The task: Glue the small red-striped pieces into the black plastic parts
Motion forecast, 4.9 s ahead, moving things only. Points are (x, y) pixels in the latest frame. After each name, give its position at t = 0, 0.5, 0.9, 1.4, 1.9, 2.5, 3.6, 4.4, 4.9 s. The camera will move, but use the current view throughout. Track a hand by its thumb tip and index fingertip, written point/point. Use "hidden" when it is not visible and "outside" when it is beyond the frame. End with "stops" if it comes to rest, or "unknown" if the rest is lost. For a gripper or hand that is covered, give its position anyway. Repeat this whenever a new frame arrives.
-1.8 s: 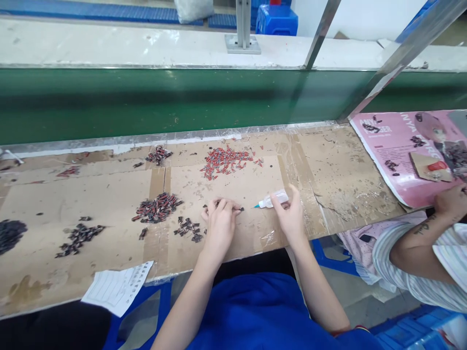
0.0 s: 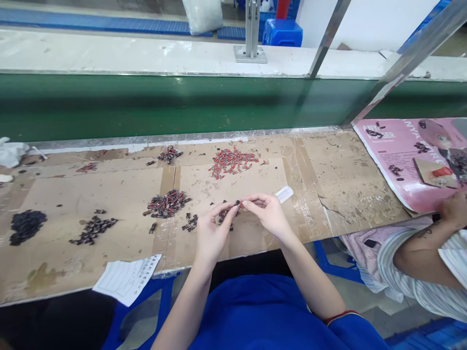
clear glue bottle with teal nozzle: (284, 194) (284, 194) (284, 194) (284, 194) (284, 194) (284, 194) (289, 192) (294, 197) (280, 204)
small black plastic part: (237, 203) (237, 204) (237, 205) (238, 208) (241, 214) (241, 219) hidden hidden hidden
small red-striped piece: (242, 204) (240, 204) (238, 205) (240, 207) (242, 213) (242, 218) hidden hidden hidden
left hand: (237, 207)/(237, 205) (236, 209)/(238, 206) (236, 210)/(238, 207) (239, 212)/(240, 209) (240, 218)/(244, 217) (240, 224)/(246, 222) (205, 208)/(221, 206) (220, 209)/(235, 206) (246, 213)/(248, 209)
right hand: (239, 204)/(241, 202) (238, 204)/(240, 203) (236, 205)/(239, 206) (239, 210)/(237, 206) (245, 215)/(234, 214) (244, 220)/(239, 220) (284, 199)/(287, 189) (297, 194)/(294, 195) (277, 202)/(276, 208)

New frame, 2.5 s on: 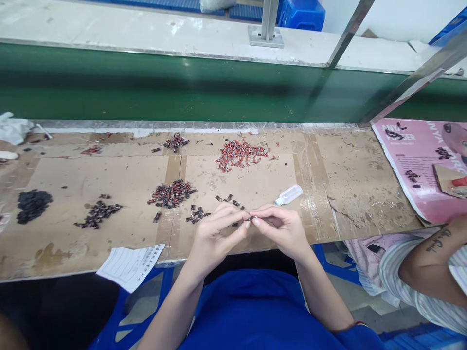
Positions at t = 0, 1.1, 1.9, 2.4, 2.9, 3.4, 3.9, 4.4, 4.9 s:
clear glue bottle with teal nozzle: (289, 195) (299, 192) (306, 198) (291, 205) (284, 205) (286, 205) (289, 204) (287, 192) (287, 192)
small black plastic part: hidden hidden hidden (253, 207) (254, 207) (254, 208) (254, 207) (231, 202) (220, 204)
left hand: (248, 223)/(254, 221) (210, 201)/(226, 200) (226, 203)/(241, 201) (251, 209)/(254, 205) (250, 208)/(253, 204) (251, 208)/(253, 206) (250, 206)/(255, 206) (227, 205)/(233, 205) (216, 207)/(220, 205)
right hand: (253, 220)/(248, 219) (293, 199)/(297, 188) (308, 195)/(303, 195) (285, 202)/(283, 208) (276, 203)/(274, 207) (280, 202)/(276, 207) (282, 200)/(280, 208) (253, 171)/(249, 169) (236, 168)/(233, 168)

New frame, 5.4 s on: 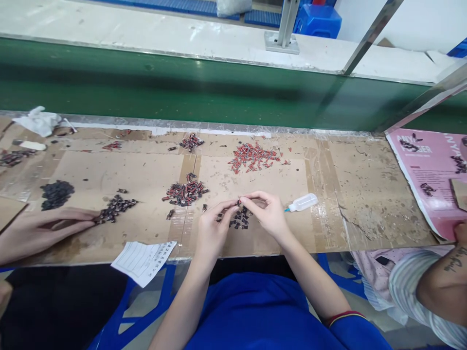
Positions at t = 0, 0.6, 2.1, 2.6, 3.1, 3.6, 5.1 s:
clear glue bottle with teal nozzle: (303, 202) (303, 202) (331, 205) (299, 206) (296, 206) (295, 206) (299, 192)
small black plastic part: hidden hidden hidden (265, 205) (265, 205) (264, 205) (243, 193)
left hand: (237, 205)/(239, 204) (248, 212)/(247, 207) (250, 200)/(252, 202) (260, 208)/(264, 202) (261, 208)/(264, 202) (260, 208)/(263, 202) (241, 196)/(243, 194)
right hand: (240, 200)/(240, 201) (246, 208)/(245, 208) (332, 203)/(321, 202) (292, 201)/(291, 206) (291, 201)/(289, 206) (290, 202)/(288, 206) (246, 192)/(243, 194)

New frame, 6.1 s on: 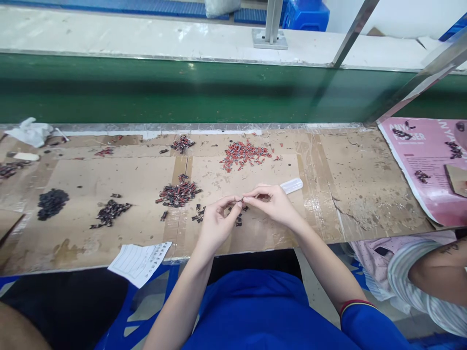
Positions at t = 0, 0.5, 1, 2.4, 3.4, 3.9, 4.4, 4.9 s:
clear glue bottle with teal nozzle: (291, 186) (287, 187) (307, 187) (256, 185) (272, 180) stops
small red-striped piece: hidden hidden hidden hidden hidden (241, 166) (233, 193) (235, 197)
left hand: (246, 203)/(246, 204) (190, 193)/(196, 189) (226, 202)/(241, 200) (230, 196)/(230, 192) (225, 196)/(229, 196) (223, 192)/(226, 190) (230, 197)/(233, 195) (236, 202)/(235, 198)
right hand: (241, 199)/(240, 202) (288, 195)/(286, 178) (302, 190)/(304, 184) (252, 184)/(254, 188) (251, 164)/(251, 161) (239, 168)/(239, 170) (237, 194)/(230, 197) (241, 202)/(232, 201)

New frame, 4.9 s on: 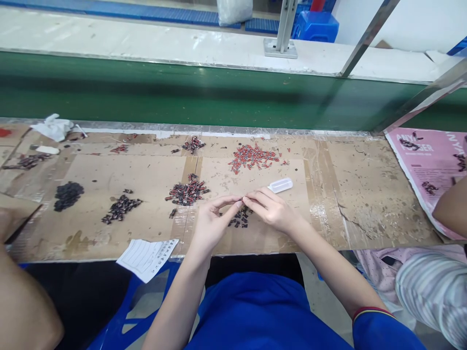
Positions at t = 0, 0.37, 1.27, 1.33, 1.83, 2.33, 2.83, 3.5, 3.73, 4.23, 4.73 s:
clear glue bottle with teal nozzle: (280, 185) (280, 185) (278, 187) (279, 186) (297, 181) (262, 183) (258, 187) (258, 187) (260, 186) (276, 189) (276, 189)
small black plastic part: hidden hidden hidden hidden (211, 202) (236, 195) (235, 196) (236, 196) (236, 195) (237, 198) (226, 195)
right hand: (249, 204)/(240, 203) (253, 208)/(244, 206) (275, 198)/(273, 182) (279, 195)/(275, 182) (296, 177)/(293, 179) (257, 179)/(260, 187) (252, 186)/(252, 189) (252, 186)/(253, 191) (254, 184)/(256, 191) (252, 168)/(259, 167) (233, 174)/(234, 178)

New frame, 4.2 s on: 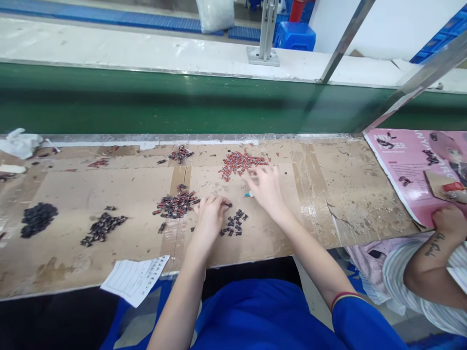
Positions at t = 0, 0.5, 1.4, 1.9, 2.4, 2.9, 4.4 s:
clear glue bottle with teal nozzle: (250, 194) (250, 194) (250, 194) (250, 194) (250, 194) (250, 194) (263, 193)
small black plastic part: (230, 205) (218, 203) (230, 204) (230, 205) (179, 190) hidden hidden
small red-striped piece: hidden hidden (231, 203) (231, 204) (179, 190) hidden hidden
small bunch of black plastic parts: (233, 224) (233, 224) (233, 224) (233, 224) (216, 227) (204, 223) (219, 198)
bunch of black plastic parts: (103, 227) (103, 227) (103, 227) (103, 227) (103, 227) (103, 227) (119, 225)
left hand: (224, 206)/(230, 207) (214, 206)/(215, 203) (228, 206)/(230, 205) (235, 208)/(234, 207) (180, 196)/(182, 193) (158, 229)/(153, 227) (127, 211)/(124, 227)
right hand: (242, 174)/(249, 172) (224, 181)/(225, 184) (229, 202)/(227, 206) (230, 207)/(229, 208) (225, 248)/(227, 211) (194, 228)/(208, 198) (263, 199)/(263, 186)

